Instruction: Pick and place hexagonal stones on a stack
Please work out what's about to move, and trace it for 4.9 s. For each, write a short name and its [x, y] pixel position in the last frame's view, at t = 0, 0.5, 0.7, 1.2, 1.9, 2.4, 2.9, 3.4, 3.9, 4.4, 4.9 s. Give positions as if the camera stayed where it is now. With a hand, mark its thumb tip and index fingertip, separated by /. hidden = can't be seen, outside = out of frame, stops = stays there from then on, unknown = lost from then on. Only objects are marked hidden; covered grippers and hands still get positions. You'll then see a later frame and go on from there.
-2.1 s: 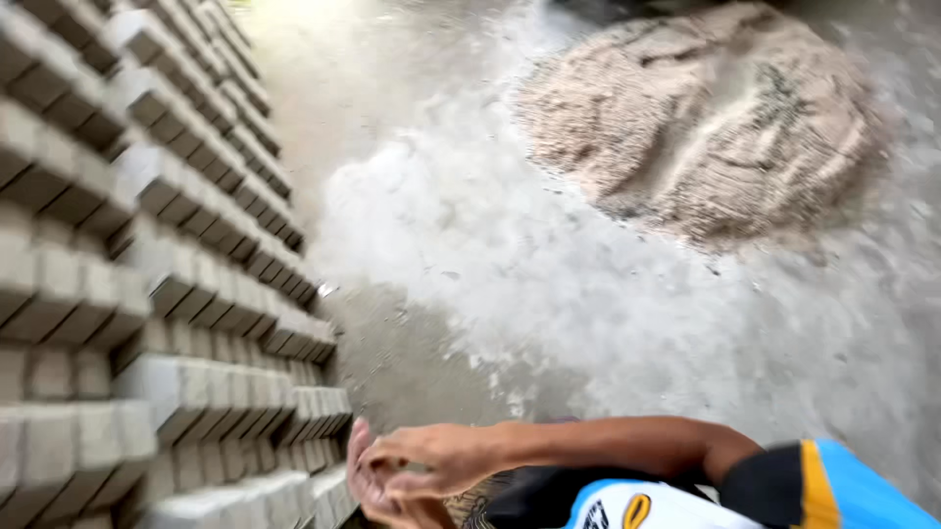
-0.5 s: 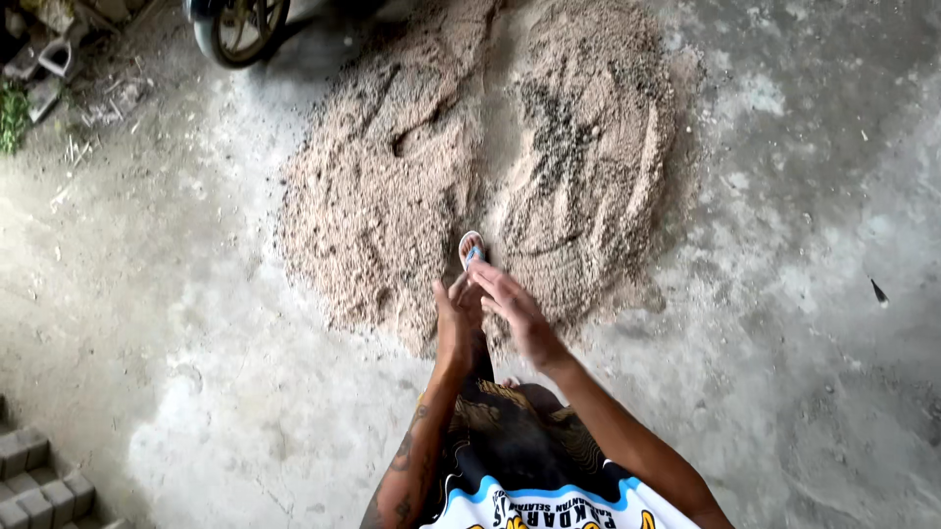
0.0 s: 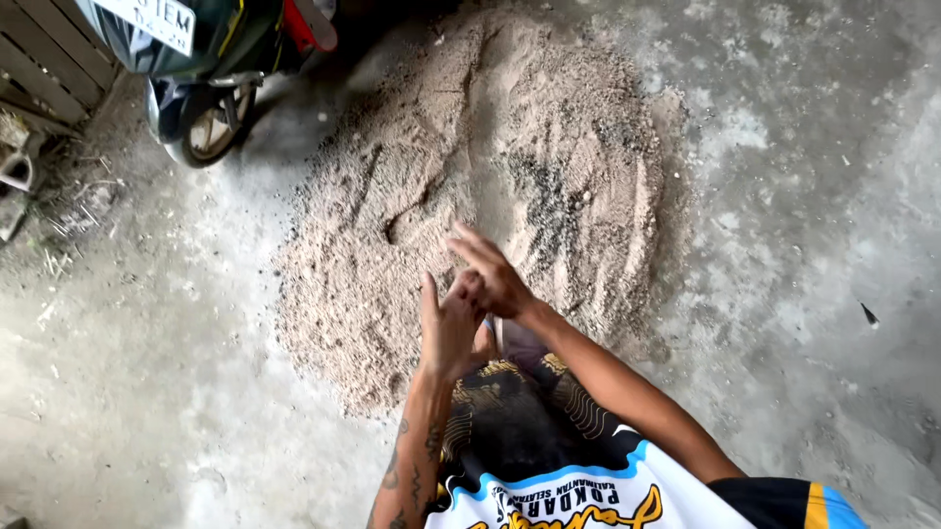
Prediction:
left hand: [416, 276]/[476, 260] [463, 21]/[488, 39] outside outside outside outside outside outside outside outside outside
right hand: [461, 269]/[446, 239] [505, 81]/[507, 80] outside outside outside outside outside outside outside outside outside

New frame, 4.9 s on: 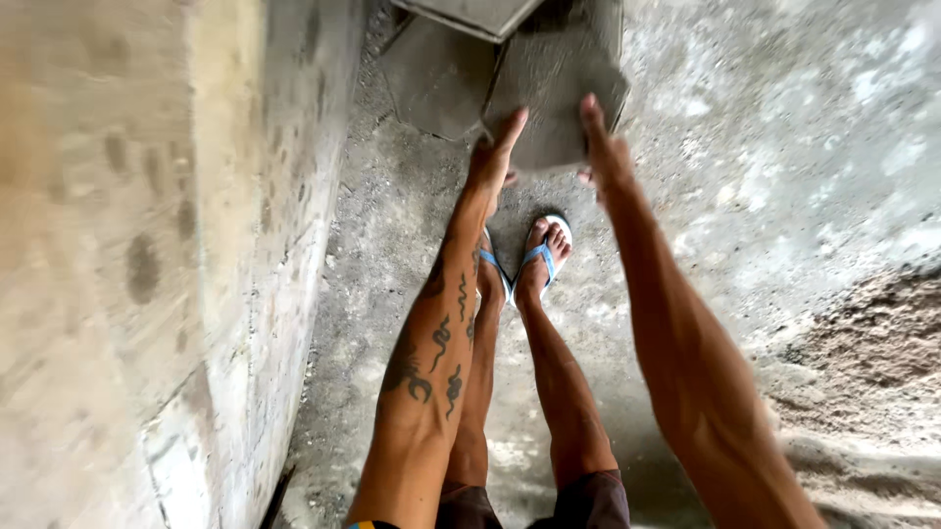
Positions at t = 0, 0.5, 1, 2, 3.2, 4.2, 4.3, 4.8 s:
grey hexagonal paving stone: [556, 100] outside outside outside outside outside outside outside
left hand: [527, 112]/[498, 136] outside/[420, 491] outside outside outside outside outside outside
right hand: [583, 94]/[582, 131] outside unknown

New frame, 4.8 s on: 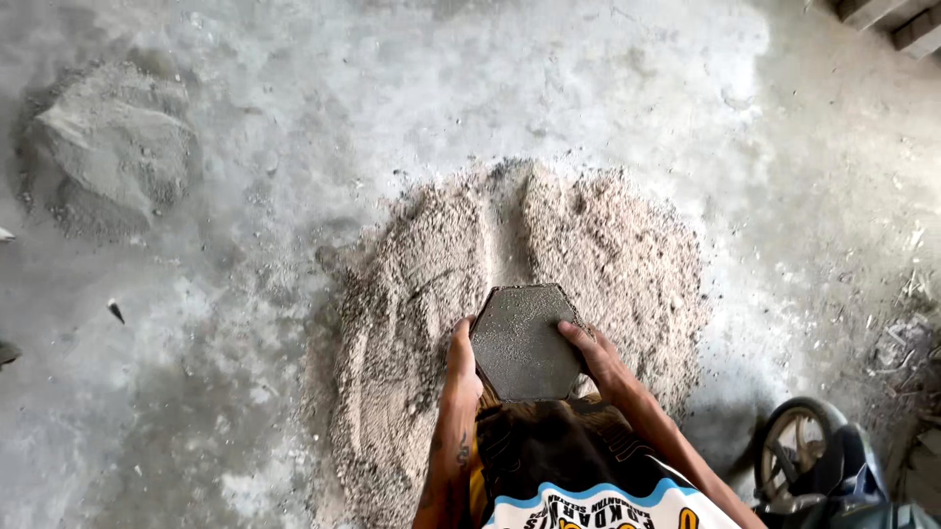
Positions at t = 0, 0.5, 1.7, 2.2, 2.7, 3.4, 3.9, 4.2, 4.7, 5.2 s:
grey hexagonal paving stone: [526, 342] [479, 116] outside outside outside outside outside outside outside outside
left hand: [472, 315]/[479, 321] [428, 76]/[439, 98] outside outside outside outside outside outside outside outside
right hand: [554, 313]/[586, 320] [496, 71]/[514, 100] outside outside outside outside outside outside outside outside

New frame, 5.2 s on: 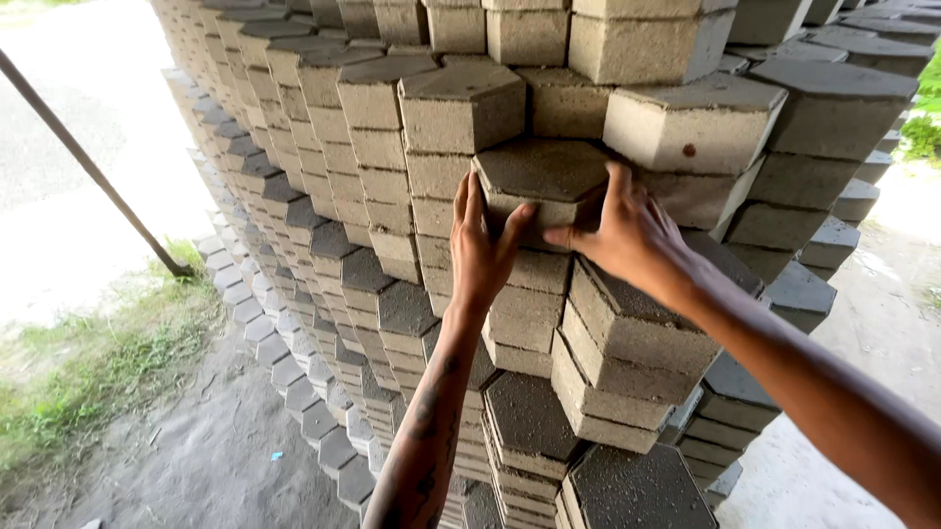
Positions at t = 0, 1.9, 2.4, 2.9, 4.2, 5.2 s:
grey hexagonal paving stone: [543, 185] [663, 275] hidden hidden hidden hidden
left hand: [535, 210]/[473, 173] outside outside outside unknown
right hand: [542, 227]/[604, 175] outside outside outside unknown

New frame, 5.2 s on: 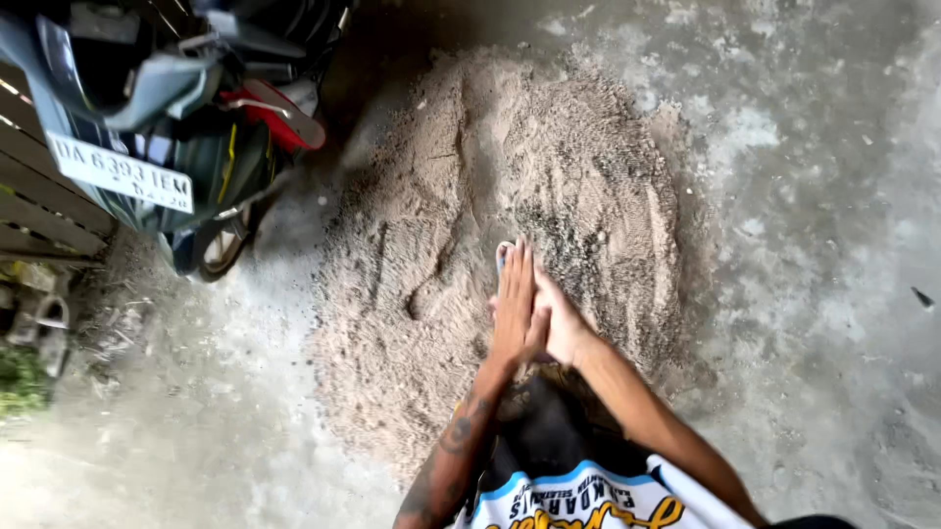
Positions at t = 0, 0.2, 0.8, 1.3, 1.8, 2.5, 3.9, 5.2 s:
left hand: [549, 305]/[536, 256] [497, 139]/[475, 116] outside outside outside outside outside outside
right hand: [533, 266]/[503, 269] [528, 113]/[499, 131] outside outside outside outside outside outside

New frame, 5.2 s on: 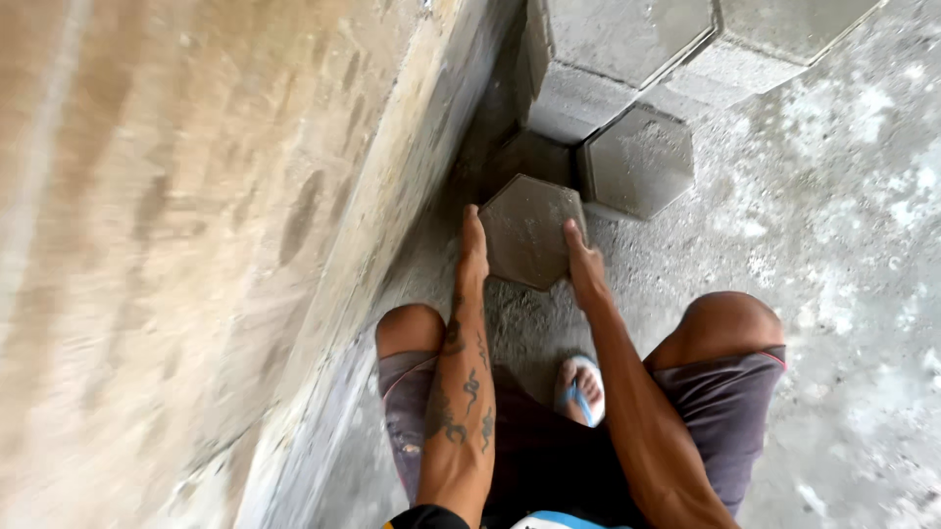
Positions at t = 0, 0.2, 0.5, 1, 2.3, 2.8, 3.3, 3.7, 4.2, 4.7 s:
grey hexagonal paving stone: [529, 231] [561, 256] outside hidden hidden hidden hidden hidden hidden hidden
left hand: [473, 203]/[473, 209] [502, 208]/[493, 218] [499, 469]/[498, 398] unknown
right hand: [569, 213]/[573, 233] [615, 228]/[613, 246] outside/[851, 460] unknown

